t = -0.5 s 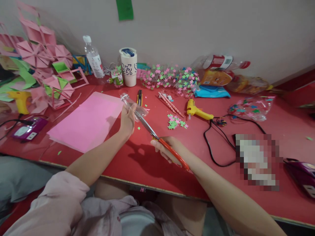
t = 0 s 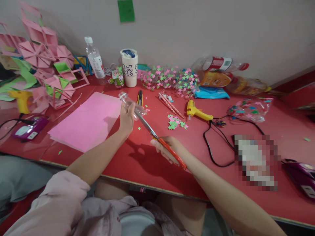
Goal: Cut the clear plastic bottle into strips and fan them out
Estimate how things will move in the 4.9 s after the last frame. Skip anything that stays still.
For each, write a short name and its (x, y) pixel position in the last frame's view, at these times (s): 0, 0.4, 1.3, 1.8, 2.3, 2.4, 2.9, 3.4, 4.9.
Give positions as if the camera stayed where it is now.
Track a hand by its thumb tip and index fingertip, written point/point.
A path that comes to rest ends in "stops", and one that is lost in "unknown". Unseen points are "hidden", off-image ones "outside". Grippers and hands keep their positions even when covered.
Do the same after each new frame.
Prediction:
clear plastic bottle top piece: (132, 106) (134, 108) (138, 109) (139, 110) (139, 110) (139, 110) (139, 110) (139, 110) (153, 122)
orange and yellow handled scissors: (157, 136) (157, 136) (157, 134) (158, 133) (158, 133) (159, 133) (160, 133) (159, 133) (166, 127)
left hand: (135, 101)/(136, 106) (138, 103)/(137, 106) (141, 106)/(139, 107) (142, 108)/(140, 108) (142, 109)/(141, 108) (143, 109)/(142, 109) (143, 112)/(141, 109) (143, 111)/(141, 108) (151, 119)/(156, 119)
right hand: (147, 140)/(160, 151) (148, 138)/(160, 150) (148, 138)/(160, 149) (149, 137)/(160, 149) (150, 136)/(161, 148) (150, 136)/(161, 148) (151, 135)/(161, 147) (150, 139)/(162, 147) (163, 132)/(171, 133)

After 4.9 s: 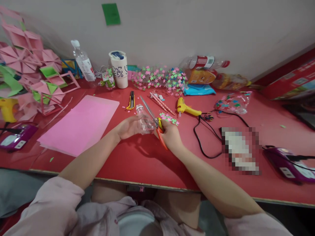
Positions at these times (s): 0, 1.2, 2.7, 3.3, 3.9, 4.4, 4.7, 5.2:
clear plastic bottle top piece: (145, 121) (147, 119) (125, 107) (128, 108) (125, 107) (125, 107) (125, 107) (128, 107)
orange and yellow handled scissors: (157, 125) (159, 121) (155, 132) (154, 134) stops
left hand: (142, 118)/(148, 118) (144, 115)/(149, 115) (126, 99)/(128, 103) (130, 102)/(132, 105) (128, 100)/(129, 104) (128, 100)/(130, 104) (127, 100)/(130, 104) (131, 103)/(131, 105)
right hand: (155, 129)/(163, 130) (156, 126)/(163, 128) (148, 140)/(161, 142) (148, 140)/(156, 148) (146, 140)/(155, 148) stops

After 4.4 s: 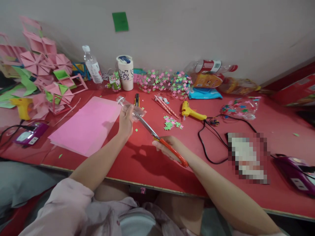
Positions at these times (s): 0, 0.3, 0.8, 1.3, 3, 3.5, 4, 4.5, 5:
clear plastic bottle top piece: (130, 109) (130, 109) (133, 109) (135, 111) (138, 112) stops
left hand: (133, 103)/(135, 107) (133, 103)/(135, 107) (136, 106)/(136, 108) (140, 107)/(137, 110) (144, 109)/(142, 113) (142, 110)/(142, 113) unknown
right hand: (149, 142)/(160, 151) (148, 142)/(160, 150) (147, 142)/(159, 150) (149, 138)/(157, 150) (149, 137)/(159, 149) (153, 135)/(159, 150) (150, 136)/(160, 149) stops

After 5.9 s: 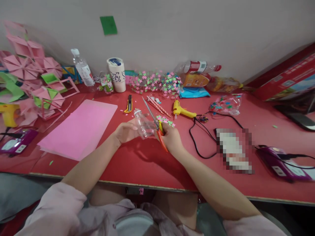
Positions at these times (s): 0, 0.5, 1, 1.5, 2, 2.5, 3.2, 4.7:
clear plastic bottle top piece: (144, 125) (145, 125) (143, 126) (143, 127) (125, 112) (126, 112) (124, 111) (128, 112)
orange and yellow handled scissors: (158, 127) (157, 127) (155, 129) (153, 129) (153, 134) (149, 136) (149, 136) (148, 134)
left hand: (137, 127)/(148, 117) (143, 123)/(148, 119) (140, 126)/(145, 120) (147, 124)/(146, 122) (127, 106)/(126, 108) (128, 105)/(128, 109) (126, 104)/(125, 108) (133, 108)/(131, 110)
right hand: (157, 131)/(164, 133) (156, 132)/(163, 134) (154, 133)/(161, 134) (153, 134)/(158, 135) (145, 140)/(157, 143) (143, 143)/(153, 150) (141, 141)/(153, 150) (141, 136)/(152, 147)

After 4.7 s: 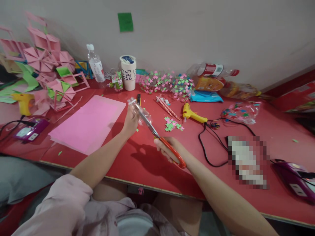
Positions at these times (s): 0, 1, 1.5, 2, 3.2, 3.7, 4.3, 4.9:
clear plastic bottle top piece: (138, 111) (140, 112) (140, 112) hidden (152, 125) (155, 127) (153, 127) (152, 127)
orange and yellow handled scissors: (157, 135) (160, 135) (158, 134) (159, 134) (168, 128) (167, 130) (166, 130) (160, 133)
right hand: (151, 137)/(160, 149) (153, 138)/(162, 149) (152, 136)/(161, 149) (151, 136)/(162, 150) (165, 134)/(173, 136) (164, 134)/(173, 136) (163, 135)/(171, 137) (159, 137)/(165, 139)

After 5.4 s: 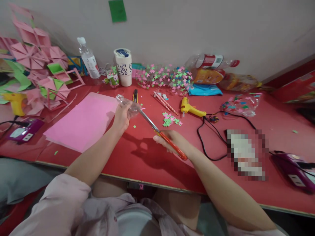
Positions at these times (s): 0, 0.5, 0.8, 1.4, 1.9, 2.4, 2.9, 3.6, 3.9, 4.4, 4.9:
clear plastic bottle top piece: (128, 106) (128, 106) (129, 106) (131, 107) (129, 105) (131, 106) (131, 105) (132, 107) (134, 108) stops
left hand: (132, 100)/(131, 103) (131, 101)/(133, 104) (135, 101)/(134, 105) (137, 101)/(134, 105) (135, 100)/(132, 103) (137, 102)/(131, 102) (138, 101)/(132, 103) (141, 104)/(135, 104) (143, 107)/(138, 107) (142, 108)/(137, 106) (141, 109)/(138, 107)
right hand: (150, 139)/(164, 142) (151, 140)/(160, 146) stops

